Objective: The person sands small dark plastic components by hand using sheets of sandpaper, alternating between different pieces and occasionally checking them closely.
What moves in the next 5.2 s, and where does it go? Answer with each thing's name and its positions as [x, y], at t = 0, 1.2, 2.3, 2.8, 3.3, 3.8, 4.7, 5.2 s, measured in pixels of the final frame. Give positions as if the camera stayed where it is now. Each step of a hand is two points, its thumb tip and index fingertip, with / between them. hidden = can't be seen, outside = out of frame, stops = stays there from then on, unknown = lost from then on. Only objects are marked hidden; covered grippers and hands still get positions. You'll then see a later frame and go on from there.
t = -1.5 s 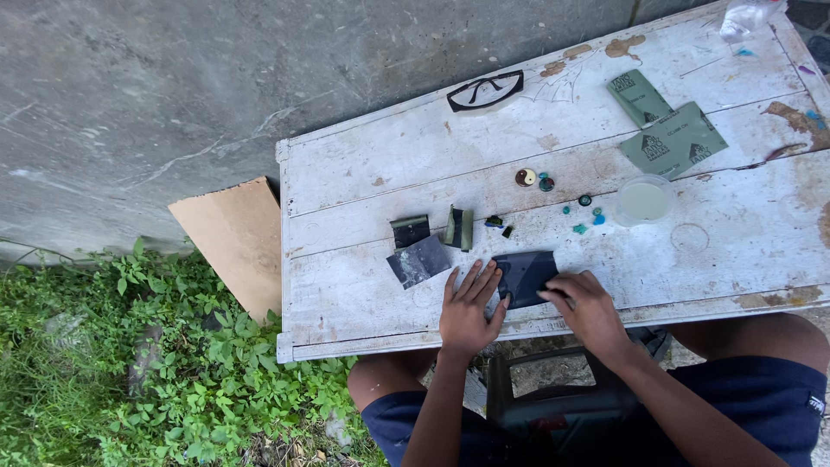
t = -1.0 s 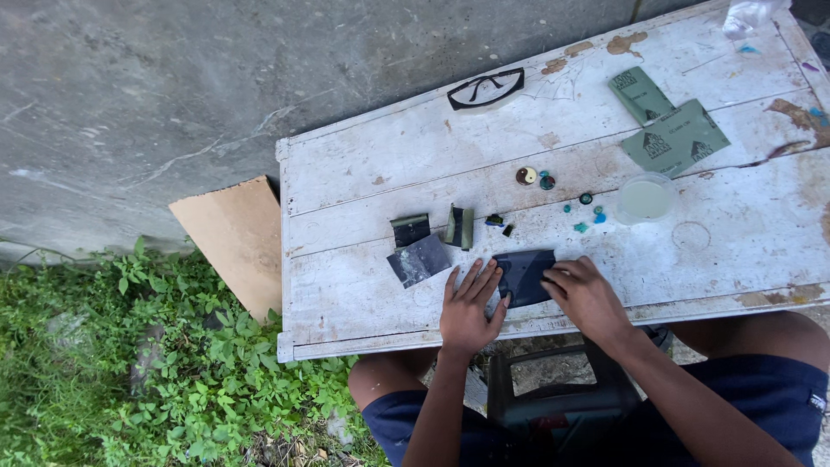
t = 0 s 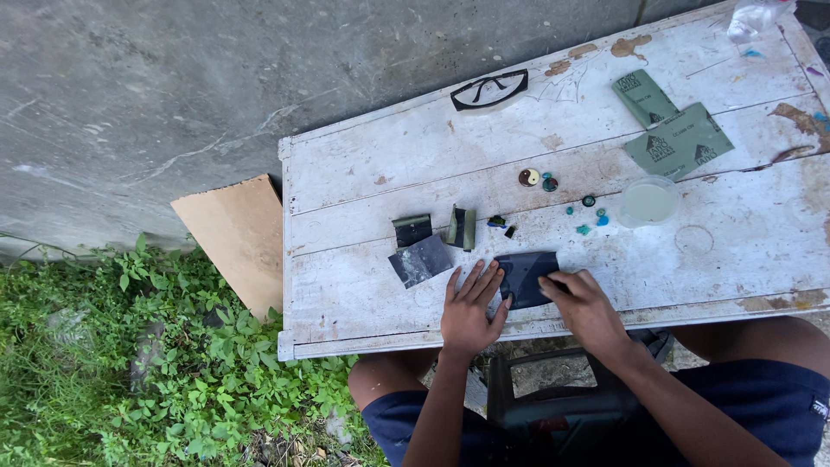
right hand: [551, 295]/[536, 282] [533, 301]/[528, 295] [535, 290]/[532, 278] [543, 290]/[535, 281] [542, 290]/[542, 280] [539, 291]/[542, 282] [530, 297]/[528, 287] [541, 297]/[543, 288]

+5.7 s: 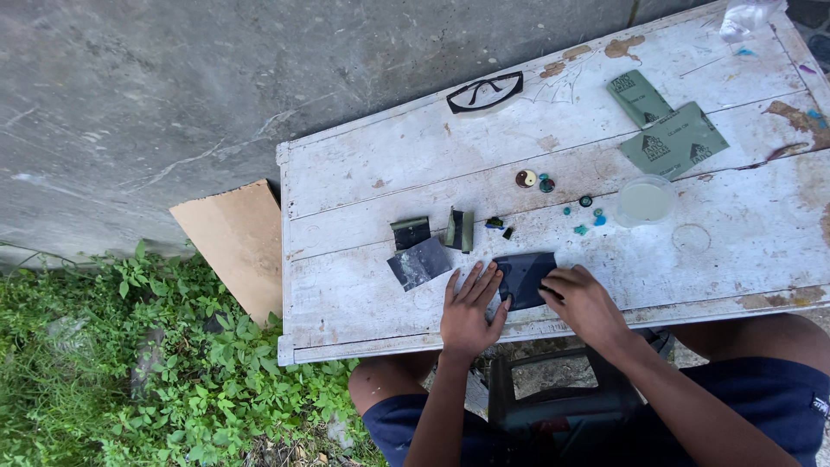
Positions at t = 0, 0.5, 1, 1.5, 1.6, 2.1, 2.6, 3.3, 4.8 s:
dark green glossy ring: [543, 287] [542, 282] [540, 278] [631, 190] [634, 190] [652, 185] [669, 180] [586, 249] [568, 290]
right hand: [541, 290]/[540, 283] [524, 299]/[520, 290] [542, 281]/[541, 270] [627, 195]/[641, 190] [636, 193]/[649, 184] [631, 195]/[646, 185] [683, 170]/[673, 175] [582, 272]/[581, 247] [557, 314]/[549, 285]

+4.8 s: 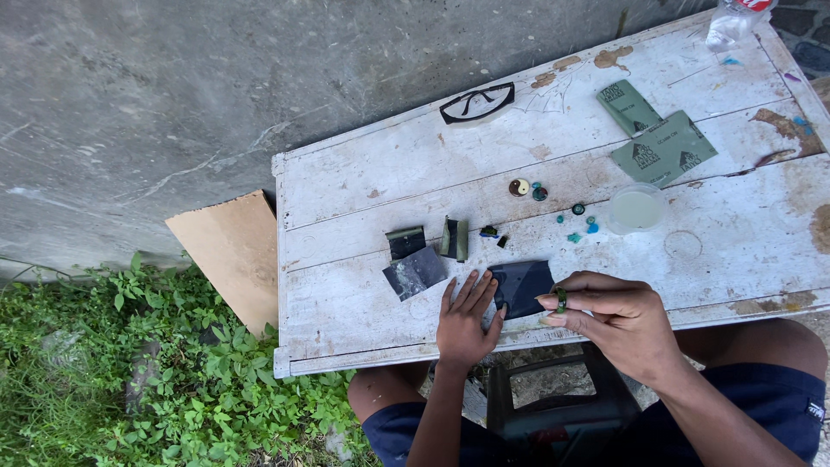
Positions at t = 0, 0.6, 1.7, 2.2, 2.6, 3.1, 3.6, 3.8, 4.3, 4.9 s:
dark green glossy ring: [560, 300] [532, 285] [502, 241] stops
small dark teal ring: [578, 209] [578, 209] hidden [543, 220] [559, 218] [628, 210] [580, 227] [543, 272] [535, 279] [527, 294]
right hand: [550, 324]/[542, 295] [539, 289]/[525, 289] [569, 216]/[575, 213] [543, 218]/[537, 205] [559, 224]/[554, 209] [641, 216]/[633, 211] [581, 240]/[578, 219] [542, 279]/[537, 265] [540, 281]/[535, 270] [531, 299]/[522, 287]

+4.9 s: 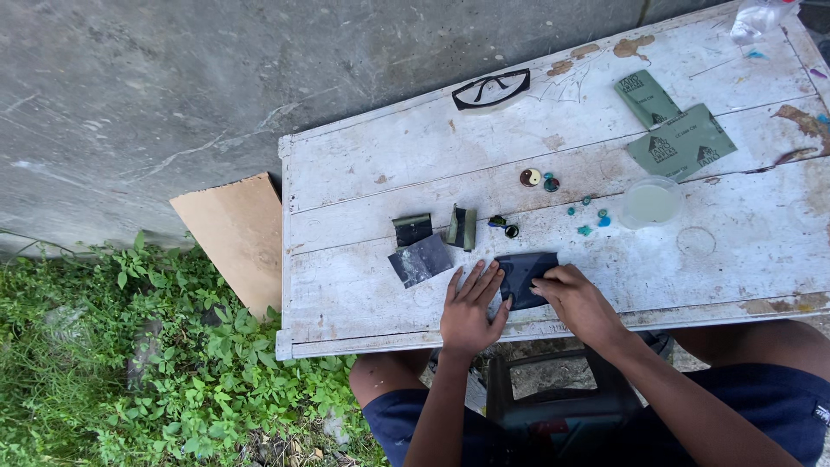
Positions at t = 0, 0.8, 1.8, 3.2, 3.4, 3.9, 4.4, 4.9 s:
small dark teal ring: [534, 285] [544, 267] hidden hidden hidden hidden hidden [550, 268]
right hand: [538, 291]/[529, 278] [550, 275]/[546, 277] [541, 302]/[522, 299] [545, 287]/[535, 280] [537, 305]/[526, 300] [553, 277]/[551, 274] [535, 305]/[531, 303] [554, 274]/[548, 268]

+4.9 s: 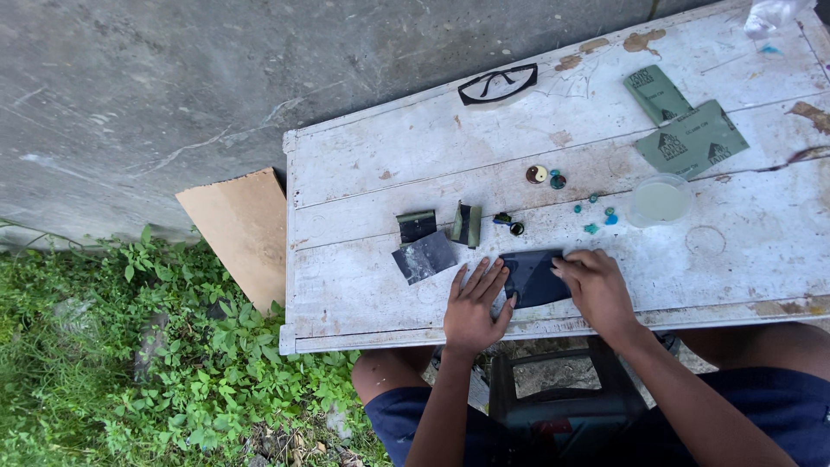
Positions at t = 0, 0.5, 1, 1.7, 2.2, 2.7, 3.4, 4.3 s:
right hand: [559, 272]/[553, 266] [535, 305]/[530, 301] [559, 268]/[554, 263] [545, 278]/[540, 269] [541, 297]/[531, 290] [548, 275]/[544, 267] [533, 296]/[532, 296] [548, 270]/[543, 260]

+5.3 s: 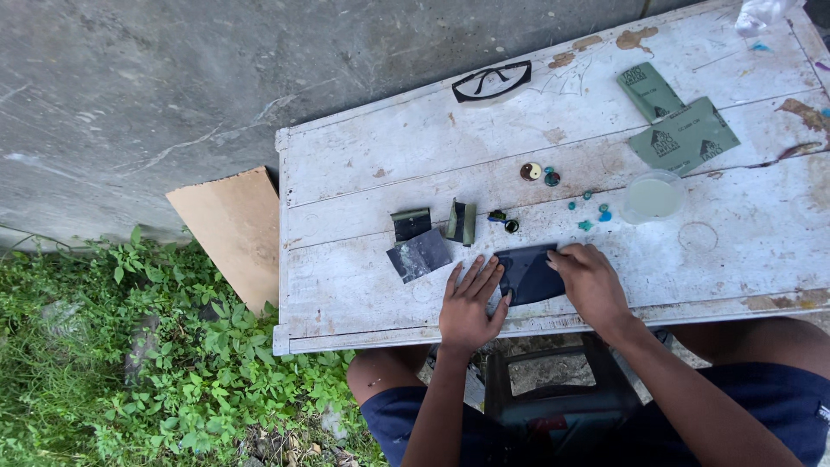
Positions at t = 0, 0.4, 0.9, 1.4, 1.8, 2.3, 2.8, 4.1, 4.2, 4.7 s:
right hand: [558, 272]/[549, 271] [551, 272]/[547, 266] [529, 301]/[532, 299] [554, 269]/[550, 263] [545, 280]/[536, 271] [533, 296]/[524, 292] [550, 264]/[547, 256] [544, 281]/[534, 272] [549, 270]/[545, 259] [533, 296]/[528, 291]

